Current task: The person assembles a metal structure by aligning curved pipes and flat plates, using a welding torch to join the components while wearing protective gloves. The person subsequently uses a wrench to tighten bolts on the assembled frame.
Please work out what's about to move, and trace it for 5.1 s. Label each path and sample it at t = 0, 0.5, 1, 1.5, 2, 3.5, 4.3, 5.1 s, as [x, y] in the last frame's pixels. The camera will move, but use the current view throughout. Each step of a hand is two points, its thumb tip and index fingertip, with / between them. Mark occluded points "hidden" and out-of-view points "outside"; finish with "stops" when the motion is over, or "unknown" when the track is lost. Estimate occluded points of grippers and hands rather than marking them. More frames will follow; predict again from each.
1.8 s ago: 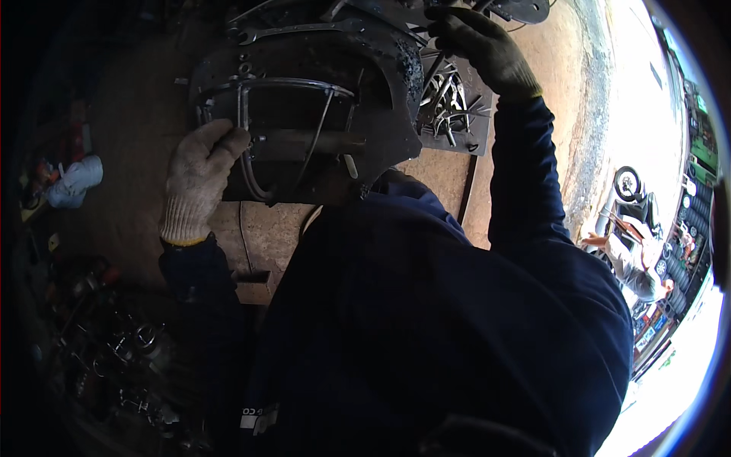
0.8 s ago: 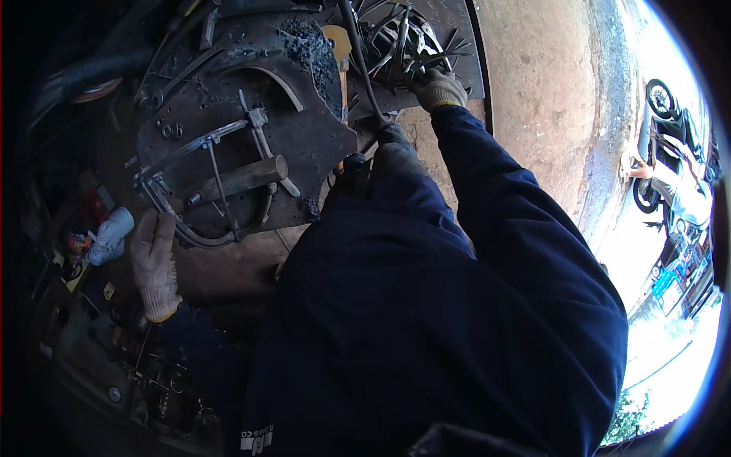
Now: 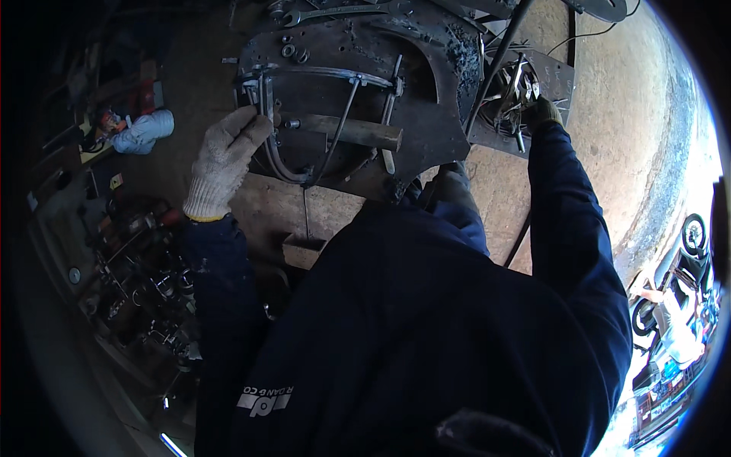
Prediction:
metal locking pliers: [525, 101] [546, 108] [583, 112] [492, 56] [341, 20] [361, 25] [357, 33] [349, 42]
left hand: [268, 121]/[270, 113] [275, 110]/[279, 106] [274, 108]/[266, 94] [352, 52]/outside [378, 2]/outside [367, 25]/[364, 27] [353, 20]/[350, 25] [347, 21]/[345, 20]
right hand: [527, 104]/[530, 104] [552, 119]/[554, 122] [590, 122]/[593, 117] [212, 11]/outside outside outside outside outside

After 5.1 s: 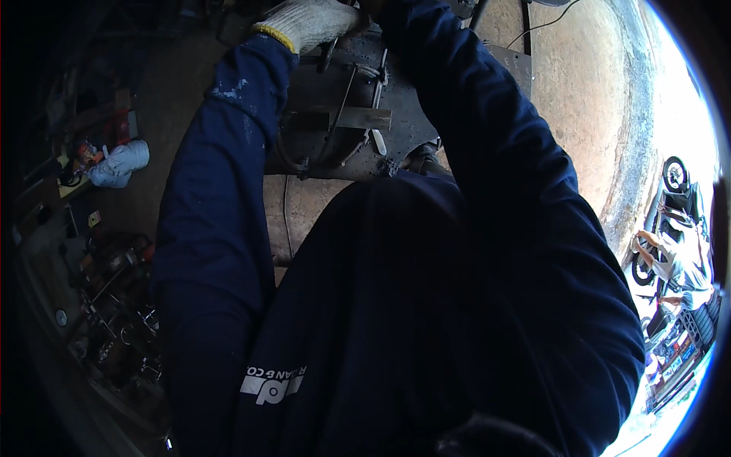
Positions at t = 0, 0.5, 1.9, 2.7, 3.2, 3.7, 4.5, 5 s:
metal locking pliers: [331, 48] hidden [343, 27] stops
left hand: [333, 26]/[330, 26] [356, 18]/outside [352, 104]/[279, 72] [353, 100]/[280, 64] [233, 142]/[204, 111] [270, 220]/[248, 207] [305, 204]/[280, 189] [340, 122]/[269, 99]
right hand: outside outside [377, 87]/[378, 61] [354, 87]/[365, 66] [356, 71]/[365, 65] [366, 48]/[376, 52] [370, 45]/[388, 35] [350, 66]/[371, 50]

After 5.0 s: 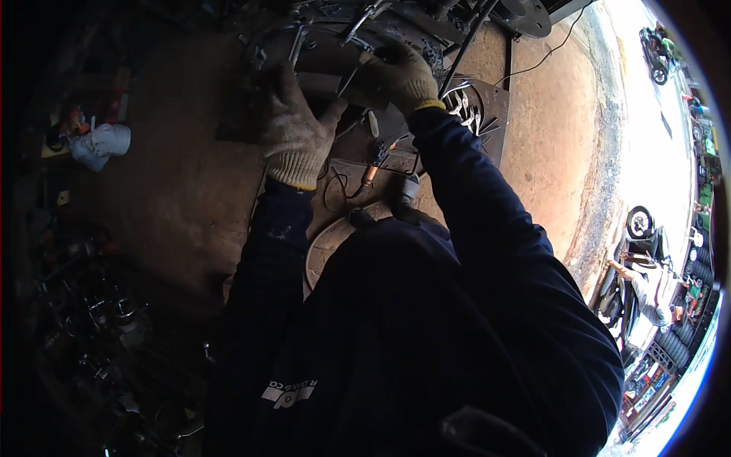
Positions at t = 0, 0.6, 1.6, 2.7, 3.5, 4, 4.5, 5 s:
left hand: [339, 102]/[285, 64] [338, 102]/[282, 68] [340, 94]/[273, 60] [341, 96]/[278, 61] [344, 96]/[279, 58] [349, 94]/[280, 61] [354, 87]/[283, 53] [354, 85]/[285, 51]
right hand: [356, 60]/[373, 56] [347, 73]/[364, 69] [350, 75]/[362, 69] [402, 95]/[401, 84] [398, 99]/[399, 87] [400, 100]/[398, 87] [395, 99]/[393, 87] [392, 103]/[391, 90]

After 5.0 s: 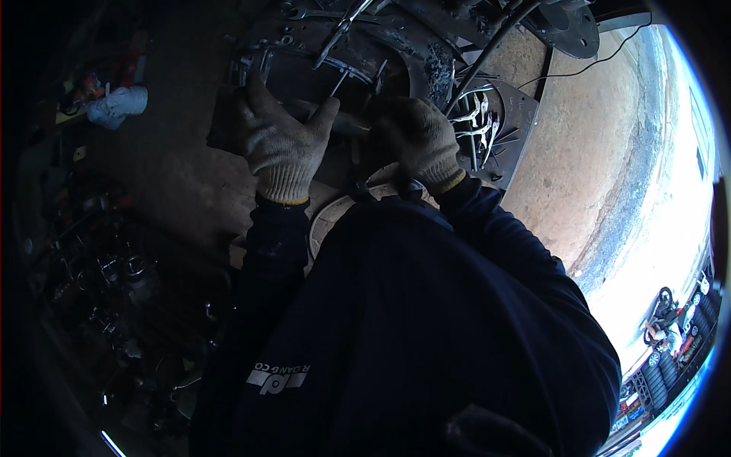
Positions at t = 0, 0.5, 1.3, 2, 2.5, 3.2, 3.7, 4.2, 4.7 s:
left hand: [338, 103]/[257, 69] [331, 109]/[255, 71] [336, 104]/[260, 67] [324, 93]/[249, 57] [340, 89]/[266, 43] [354, 99]/[285, 41] [335, 99]/[261, 44] [337, 97]/[259, 47] [454, 175]/[460, 139]
right hand: [382, 122]/[387, 103] [379, 133]/[381, 111] [378, 133]/[380, 115] [306, 164]/[301, 145] [292, 146]/[307, 129] [445, 78]/[456, 65] outside unknown

